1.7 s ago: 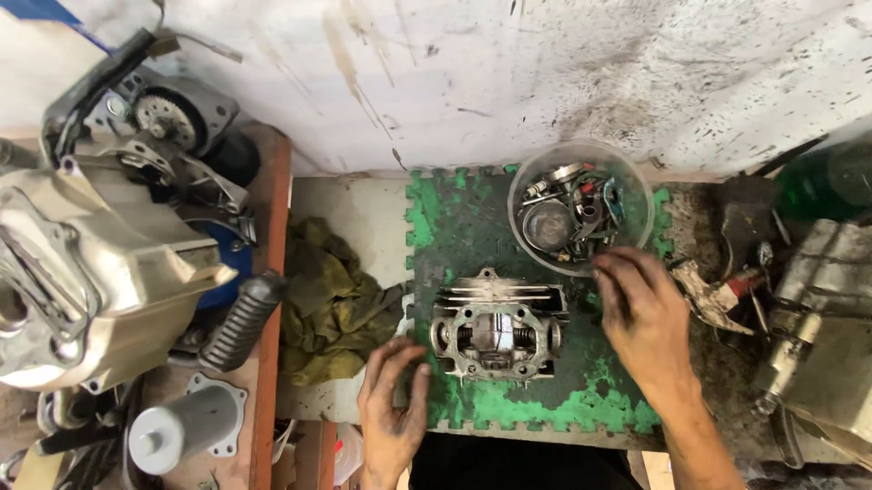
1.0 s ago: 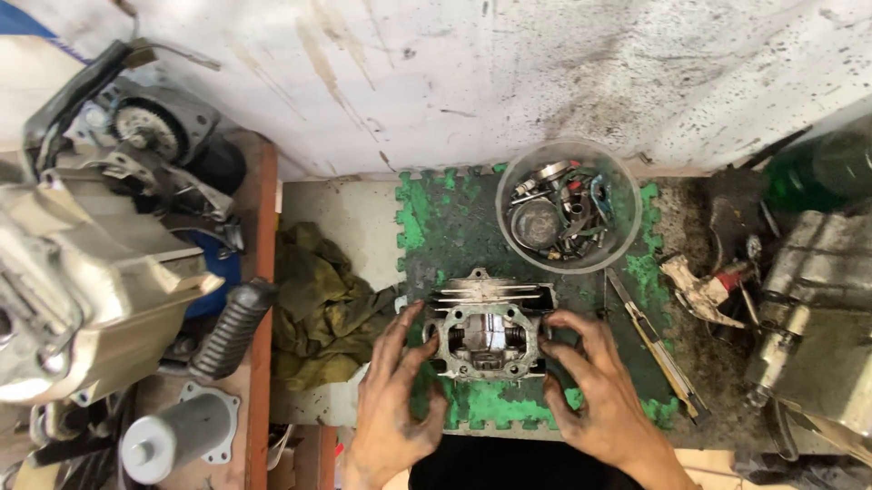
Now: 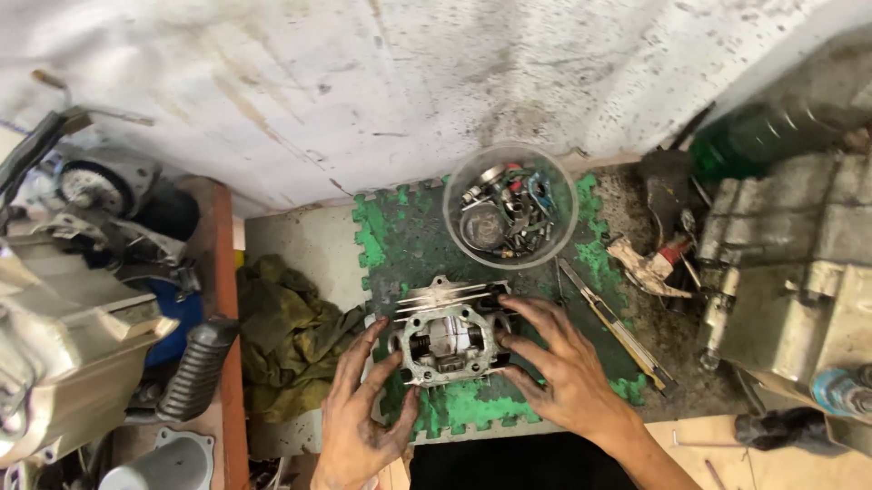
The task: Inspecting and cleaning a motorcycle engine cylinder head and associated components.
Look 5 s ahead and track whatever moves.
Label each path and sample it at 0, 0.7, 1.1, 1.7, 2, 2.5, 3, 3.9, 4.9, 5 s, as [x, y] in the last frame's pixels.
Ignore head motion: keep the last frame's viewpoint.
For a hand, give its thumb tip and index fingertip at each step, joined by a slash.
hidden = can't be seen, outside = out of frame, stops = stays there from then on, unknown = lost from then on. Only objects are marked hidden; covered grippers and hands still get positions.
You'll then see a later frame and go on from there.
left hand: [413, 394]/[401, 358] [482, 384]/[477, 353] [470, 386]/[465, 349] [605, 474]/[617, 456] [657, 482]/[678, 467] outside/[716, 472] [684, 488]/[702, 456] [490, 419]/[500, 414] [424, 357]/[390, 319] [431, 357]/[393, 322]
right hand: [497, 373]/[502, 337] [499, 380]/[500, 334] [503, 380]/[499, 333] [614, 475]/[626, 446] [652, 486]/[662, 458] outside outside/[712, 477] [555, 386]/[549, 361] [496, 385]/[519, 285] [498, 382]/[521, 288]

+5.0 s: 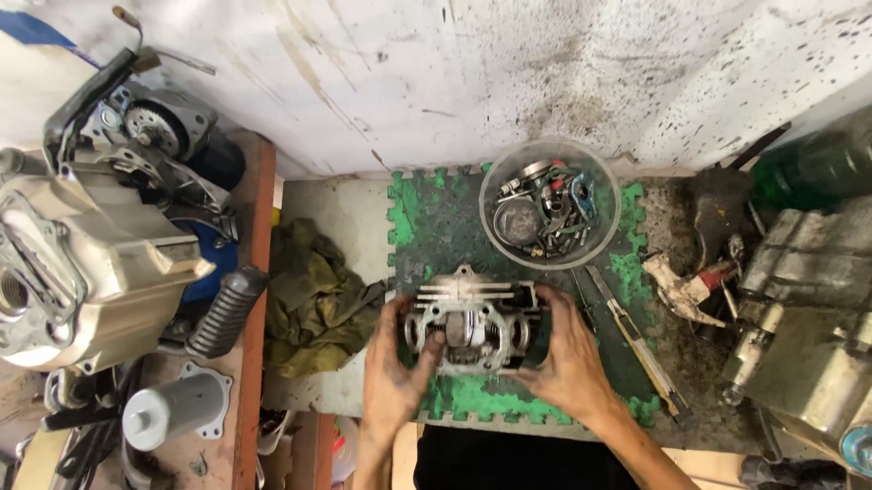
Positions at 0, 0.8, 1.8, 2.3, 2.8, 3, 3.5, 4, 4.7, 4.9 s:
finned metal cylinder head: [470, 324] [485, 364] [480, 360] [482, 355] [484, 350] [487, 350] [499, 349] [502, 343] [463, 358] [425, 360]
left hand: [442, 337]/[411, 297] [468, 411]/[408, 305] [468, 372]/[448, 273] [479, 377]/[440, 279] [474, 358]/[455, 290] [452, 373]/[433, 311] [517, 419]/[420, 332] [498, 420]/[458, 305] [311, 448]/[265, 444] outside
right hand: [505, 373]/[543, 284] [530, 397]/[571, 358] [540, 408]/[546, 348] [505, 391]/[526, 313] [500, 376]/[539, 306] [505, 374]/[546, 310] [516, 360]/[536, 313] [526, 354]/[543, 321] [430, 370]/[431, 333] [373, 388]/[368, 353]

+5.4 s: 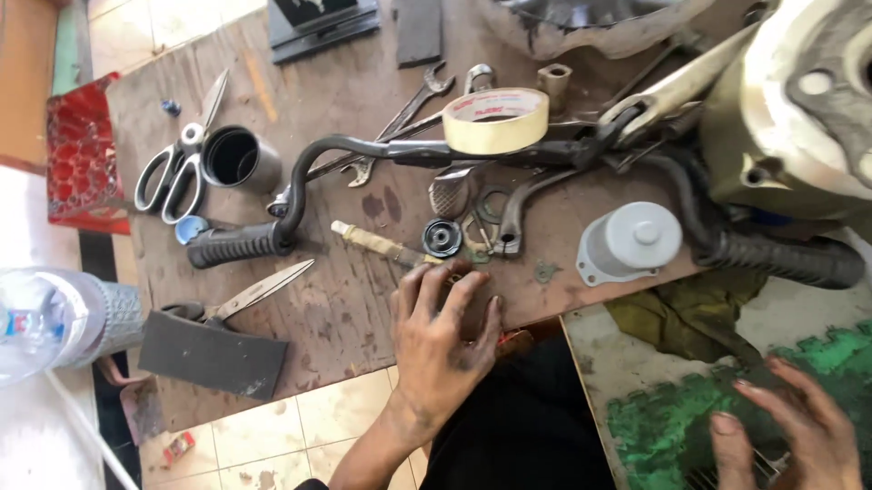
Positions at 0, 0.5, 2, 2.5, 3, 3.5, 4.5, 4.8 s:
finned metal cylinder head: [756, 463] [756, 463] outside outside outside outside outside outside
slim yellow tool with white tip: [391, 249] [411, 242] [583, 328] hidden hidden hidden hidden hidden
left hand: [493, 308]/[480, 276] [520, 322]/[516, 302] outside outside outside outside [630, 381]/[642, 353] [697, 475]/[714, 448]
right hand: [733, 418]/[744, 393] [743, 447]/[753, 418] outside outside outside outside outside outside

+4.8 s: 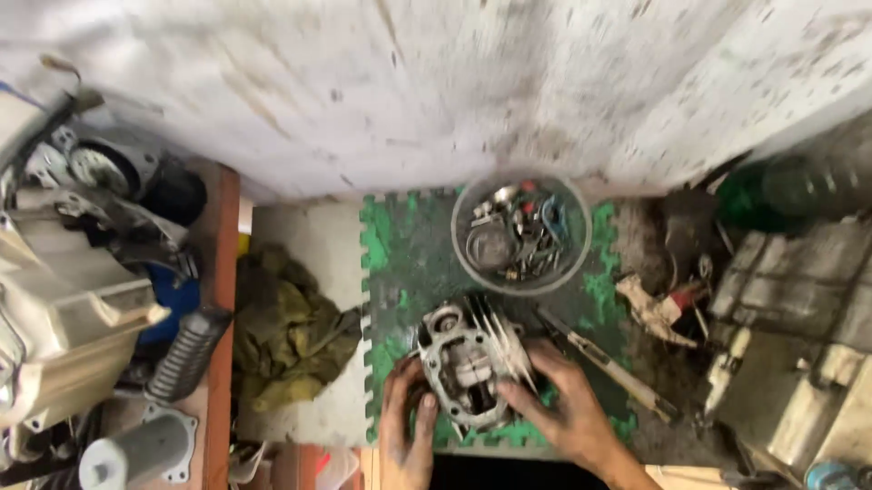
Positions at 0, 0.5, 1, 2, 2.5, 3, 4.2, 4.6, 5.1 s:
finned metal cylinder head: [471, 365] [445, 365] [452, 356] [451, 357] [451, 357] [451, 357] [470, 358] stops
yellow utility knife: [610, 367] [610, 367] [579, 339] [585, 314] [597, 343] [611, 373] [577, 436] [572, 431] [562, 426]
left hand: [428, 400]/[421, 368] [435, 382]/[398, 340] [401, 347]/[393, 336] [412, 351]/[408, 345] [393, 408]/[391, 390] [419, 432]/[407, 389] [488, 433]/[468, 402] [489, 432]/[471, 407] [491, 431]/[474, 410]
right hand: [511, 407]/[525, 365] [488, 440]/[488, 378] [571, 366]/[587, 331] [552, 348]/[560, 317] [588, 352]/[602, 322] [610, 358]/[623, 324] [525, 429]/[547, 360] [522, 433]/[545, 362] [519, 435]/[537, 370]

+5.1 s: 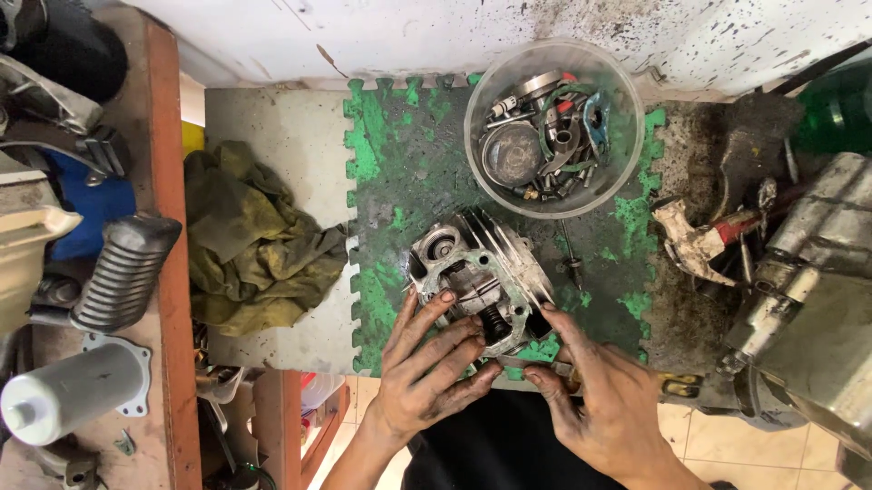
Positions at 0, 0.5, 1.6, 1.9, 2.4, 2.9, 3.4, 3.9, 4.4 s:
yellow utility knife: [593, 373] [597, 375] [605, 375] [603, 376] [602, 382] [600, 392] [610, 388] [619, 392] [610, 391]
right hand: [528, 372]/[556, 305] [529, 371]/[553, 329] [536, 368]/[546, 332] [536, 368]/[543, 330] [533, 366]/[543, 332] [532, 370]/[546, 333] [533, 376]/[541, 327] [537, 372]/[551, 331] [535, 374]/[543, 328]

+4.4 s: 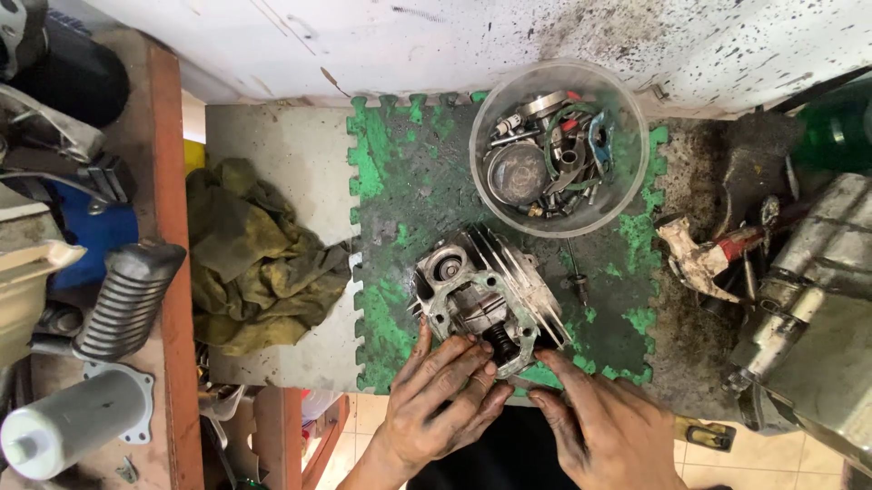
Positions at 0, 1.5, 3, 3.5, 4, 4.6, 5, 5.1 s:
yellow utility knife: [616, 410] [620, 410] [560, 370] [555, 369] [553, 368] [551, 369] [636, 302] [637, 289]
left hand: [507, 386]/[490, 370] [510, 383]/[490, 374] [511, 376]/[502, 368] [519, 366]/[511, 356] [505, 372]/[496, 361] [511, 384]/[513, 374] [514, 366]/[507, 360] [513, 367]/[506, 361]
right hand: [540, 392]/[547, 346] [541, 385]/[553, 348] [563, 387]/[554, 370] [558, 386]/[544, 351] [558, 378]/[539, 357] [555, 382]/[540, 361] [633, 311]/[624, 292] [633, 297]/[626, 276]

